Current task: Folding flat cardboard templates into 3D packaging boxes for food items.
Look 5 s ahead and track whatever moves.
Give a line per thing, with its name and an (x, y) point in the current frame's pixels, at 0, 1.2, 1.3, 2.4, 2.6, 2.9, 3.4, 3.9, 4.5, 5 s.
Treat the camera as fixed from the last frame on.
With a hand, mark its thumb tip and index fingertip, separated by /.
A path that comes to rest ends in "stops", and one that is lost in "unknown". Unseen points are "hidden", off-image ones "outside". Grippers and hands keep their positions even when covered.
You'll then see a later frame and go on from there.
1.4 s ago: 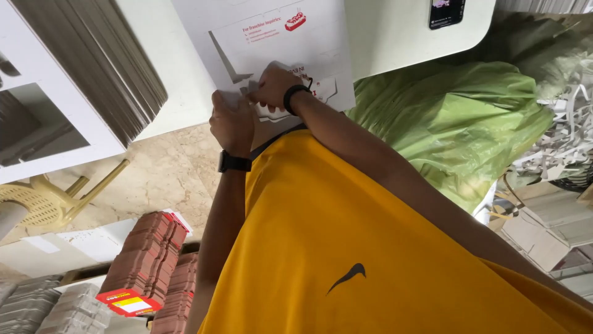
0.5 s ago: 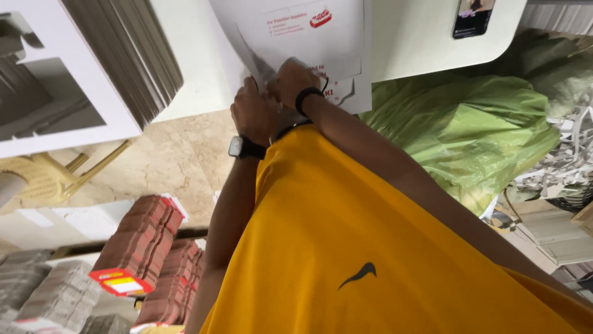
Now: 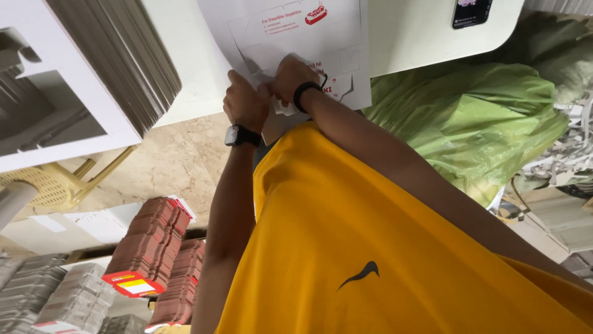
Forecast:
white printed die-cut cardboard sheets: (289, 42) (279, 29) (281, 29) (289, 38) (289, 35) (287, 23) (293, 43) (289, 36) (292, 34) (292, 43)
left hand: (260, 85)/(244, 83) (259, 83)/(241, 74) (257, 85)/(240, 74) (261, 86)/(250, 80) (262, 88)/(253, 88) (270, 104)/(265, 107) (262, 95)/(233, 87) (242, 55)/(240, 65) (264, 68)/(255, 75) (260, 89)/(241, 96)
right hand: (264, 88)/(278, 100) (260, 63)/(269, 80) (253, 62)/(271, 86) (263, 77)/(275, 84) (266, 76)/(276, 83) (269, 71)/(275, 83) (269, 78)/(273, 86) (268, 60)/(275, 73) (272, 64)/(271, 76) (277, 74)/(283, 87)

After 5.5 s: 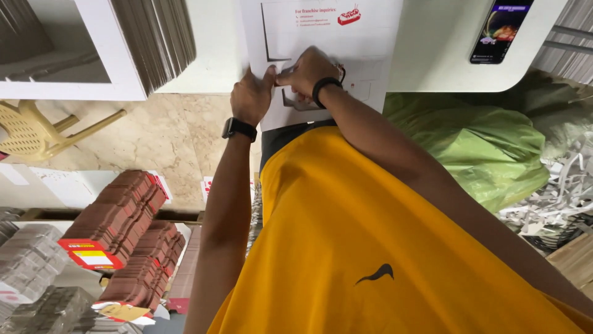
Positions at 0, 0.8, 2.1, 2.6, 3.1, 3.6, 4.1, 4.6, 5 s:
white printed die-cut cardboard sheets: (320, 42) (322, 38) (318, 37) (316, 34) (315, 27) (317, 38) (316, 45) (308, 31) (301, 22)
left hand: (273, 68)/(261, 70) (283, 69)/(259, 65) (281, 45)/(261, 47) (276, 51)/(267, 49) (269, 47)/(262, 52) (275, 66)/(265, 57) (285, 96)/(249, 73) (271, 91)/(238, 62) (307, 67)/(298, 11)
right hand: (273, 81)/(292, 91) (277, 68)/(299, 91) (283, 63)/(296, 82) (275, 38)/(284, 64) (272, 33)/(286, 67) (278, 48)/(291, 63) (309, 90)/(313, 99) (307, 70)/(312, 80) (348, 94)/(360, 97)

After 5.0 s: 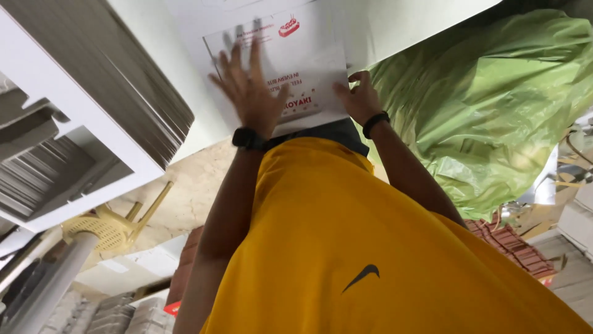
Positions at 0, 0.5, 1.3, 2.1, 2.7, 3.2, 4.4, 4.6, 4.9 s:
white printed die-cut cardboard sheets: (264, 46) (257, 35) (257, 34) (260, 41) (257, 40) (262, 40) (263, 47) (263, 40) (267, 34)
left hand: (286, 82)/(254, 40) (323, 37)/outside (328, 34)/outside (327, 36)/outside (323, 39)/outside (338, 79)/(275, 22) (333, 80)/(276, 21) (324, 79)/(277, 21) (334, 78)/(278, 20)
right hand: (336, 85)/(350, 82) (327, 79)/(335, 92) (329, 33)/(340, 35) (331, 27)/(335, 17) (333, 38)/(332, 24) (337, 76)/(344, 76) (322, 68)/(339, 83) (318, 70)/(337, 77) (334, 65)/(338, 76)

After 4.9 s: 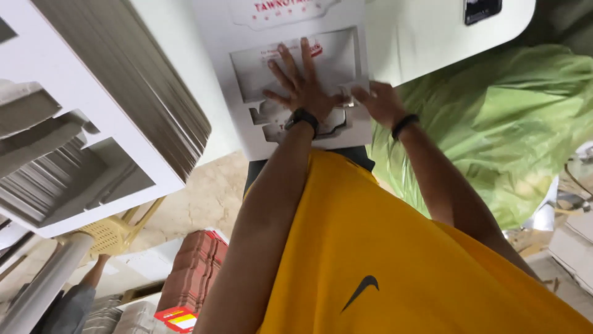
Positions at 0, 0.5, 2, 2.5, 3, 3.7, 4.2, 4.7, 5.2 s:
white printed die-cut cardboard sheets: (289, 54) (288, 68) (284, 28) (286, 25) (293, 33) outside outside (313, 100) (275, 68)
left hand: (351, 99)/(301, 42) (325, 168)/(319, 133) (311, 149)/(310, 140) (310, 149)/(316, 133) (330, 144)/(330, 130) unknown
right hand: (352, 88)/(355, 98) (353, 108)/(359, 97) unknown

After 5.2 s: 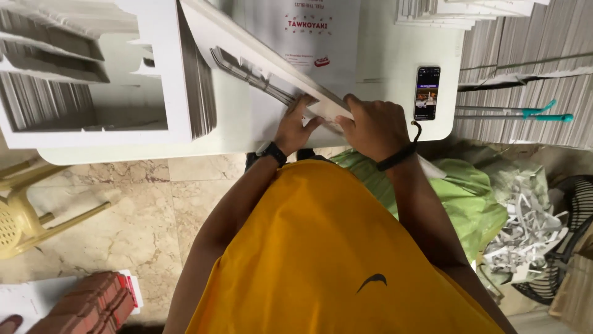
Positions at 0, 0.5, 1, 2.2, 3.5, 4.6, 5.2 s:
white printed die-cut cardboard sheets: (301, 83) (334, 85) (332, 89) (329, 48) (303, 79) (289, 84) (312, 66)
left hand: (324, 119)/(317, 97) (320, 109)/(318, 86) (317, 110)/(316, 96) (307, 73)/(311, 46) (278, 149)/(270, 143) (271, 151)/(263, 155) (283, 150)/(274, 151)
right hand: (341, 119)/(350, 108) (422, 152)/(460, 129) (417, 156)/(449, 140) (352, 116)/(353, 114) (412, 114)/(425, 99) (395, 150)/(393, 144) (371, 126)/(372, 115)

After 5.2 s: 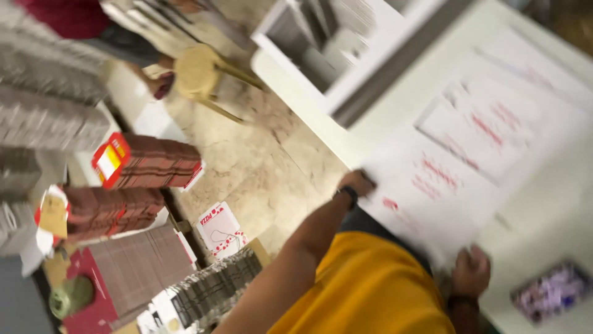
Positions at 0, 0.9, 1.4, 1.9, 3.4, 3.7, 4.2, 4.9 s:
white printed die-cut cardboard sheets: (463, 156) (467, 161) (454, 158) (460, 146) (451, 157) (455, 158) (449, 166) (442, 165)
left hand: (373, 186)/(367, 183) (373, 179)/(368, 177) (380, 183)/(371, 178) (385, 168)/(383, 161) (393, 176)/(380, 170) (369, 181)/(362, 181) (366, 178)/(373, 187) (356, 171)/(364, 181)
right hand: (463, 253)/(474, 248) (449, 232)/(477, 234) (401, 194)/(398, 204) (374, 173)/(378, 188) (382, 179)/(383, 185) (389, 175)/(387, 181) (387, 178)/(386, 190) (387, 201)/(427, 170)

